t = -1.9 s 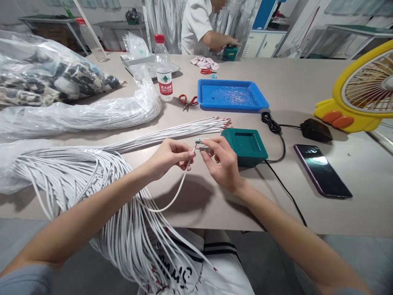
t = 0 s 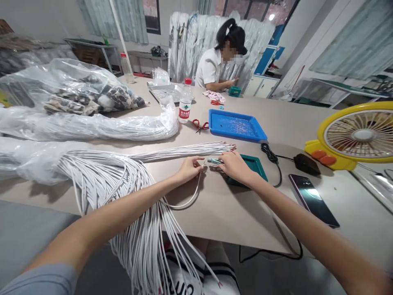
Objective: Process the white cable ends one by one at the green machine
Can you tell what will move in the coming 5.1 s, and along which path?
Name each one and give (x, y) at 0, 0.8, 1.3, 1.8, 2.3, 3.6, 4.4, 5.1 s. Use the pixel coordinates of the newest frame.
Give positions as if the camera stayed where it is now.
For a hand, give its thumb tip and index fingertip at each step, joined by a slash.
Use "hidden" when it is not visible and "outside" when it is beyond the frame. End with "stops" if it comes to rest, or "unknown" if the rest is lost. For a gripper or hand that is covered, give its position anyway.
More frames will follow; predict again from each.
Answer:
left hand: (206, 167)/(206, 159) (205, 163)/(205, 158) (206, 166)/(206, 160) (206, 164)/(205, 158) (229, 199)/(238, 200) (169, 176)/(170, 181) (164, 148)/(158, 154) (233, 212)/(220, 222)
right hand: (220, 163)/(221, 164) (218, 164)/(222, 165) (215, 166)/(217, 165) (226, 155)/(221, 154) (216, 176)/(209, 176) (209, 179)/(202, 179) (208, 182)/(200, 181) (212, 181)/(204, 180)

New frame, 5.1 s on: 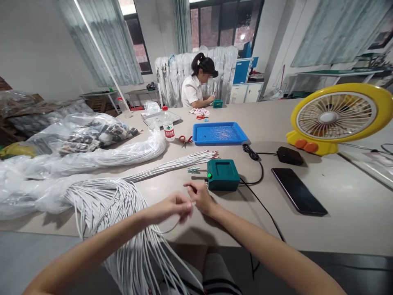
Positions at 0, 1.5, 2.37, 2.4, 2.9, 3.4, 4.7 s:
white cable: (171, 229) (168, 215) (167, 218) (167, 217) stops
left hand: (192, 206)/(188, 220) (186, 187)/(184, 193) (186, 187)/(183, 193) (186, 187)/(183, 192) (186, 188)/(185, 193) (184, 186)/(185, 190) (186, 189)/(185, 191)
right hand: (188, 187)/(182, 187) (187, 183)/(186, 176) (185, 184)/(186, 184) stops

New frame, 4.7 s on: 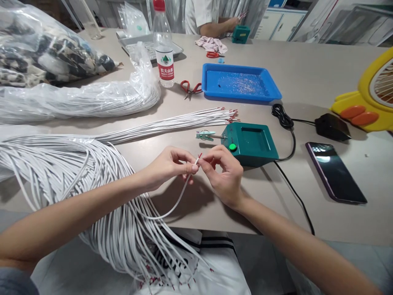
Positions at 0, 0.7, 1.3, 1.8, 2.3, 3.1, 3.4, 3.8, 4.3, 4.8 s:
white cable: (174, 208) (168, 205) (170, 207) (169, 206) (170, 205) (172, 207) (173, 206) (172, 208) (169, 208) (162, 211)
left hand: (201, 169)/(199, 170) (202, 172)/(191, 170) (202, 171)/(192, 172) (203, 173)/(191, 171) (203, 173)/(191, 170) (202, 168)/(196, 171) (201, 166)/(195, 169) (202, 167)/(198, 170) stops
right hand: (200, 160)/(202, 163) (197, 162)/(198, 150) (197, 163)/(197, 156) (197, 163)/(198, 154) (203, 159)/(202, 155) (201, 157)/(203, 163) (208, 153)/(199, 155) (199, 157)/(200, 164) (204, 162)/(199, 147) (200, 157)/(201, 164)

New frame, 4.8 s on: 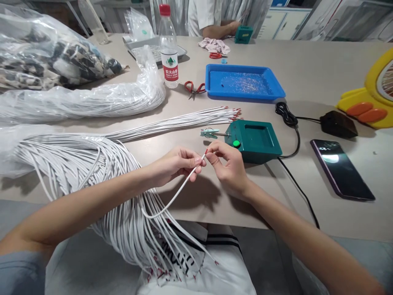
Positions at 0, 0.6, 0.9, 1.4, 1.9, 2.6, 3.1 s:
white cable: (170, 203) (165, 199) (164, 203) (181, 207) (182, 190) (181, 185) (180, 184)
left hand: (207, 162)/(204, 168) (200, 149)/(199, 157) (200, 159)/(196, 166) (204, 164)/(199, 172) (194, 140)/(192, 144) (195, 142)/(196, 133) (197, 143)/(199, 138)
right hand: (205, 153)/(206, 159) (206, 148)/(205, 150) (204, 156)/(193, 152) (204, 157)/(200, 159) (201, 154)/(202, 160) (215, 137)/(218, 136) (212, 141)/(214, 143)

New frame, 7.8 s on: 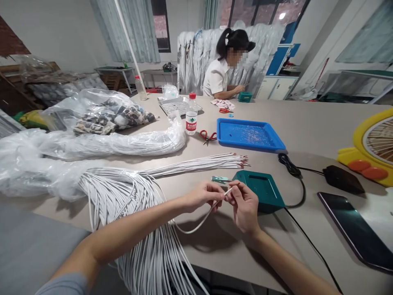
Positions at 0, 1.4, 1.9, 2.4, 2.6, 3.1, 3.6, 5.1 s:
white cable: (196, 228) (203, 231) (206, 230) (208, 230) (207, 230) (206, 229) stops
left hand: (231, 197)/(228, 203) (227, 196)/(227, 200) (227, 199)/(224, 203) (227, 199)/(224, 203) (227, 199)/(224, 202) (227, 199)/(221, 201) (226, 198)/(219, 198) (227, 201)/(218, 199)
right hand: (234, 187)/(230, 188) (233, 192)/(232, 186) (227, 193)/(225, 186) (226, 193)/(226, 189) (226, 193)/(227, 194) (226, 192)/(225, 197) (225, 193)/(225, 184) (223, 193)/(222, 185)

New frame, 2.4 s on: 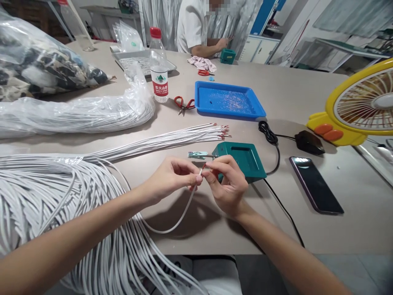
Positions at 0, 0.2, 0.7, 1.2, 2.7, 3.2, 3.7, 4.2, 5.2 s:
left hand: (205, 179)/(202, 183) (205, 178)/(201, 182) (205, 178)/(198, 181) (205, 177)/(195, 178) (205, 181)/(194, 178) (206, 180)/(194, 178) (206, 181)/(193, 179) (209, 183)/(194, 182) (200, 176)/(191, 179)
right hand: (204, 170)/(204, 166) (204, 171)/(205, 172) (204, 169)/(203, 175) (203, 170)/(203, 159) (201, 170)/(199, 161) (201, 171)/(201, 169) (202, 169)/(207, 159) (202, 170)/(208, 164) (207, 169)/(201, 168)

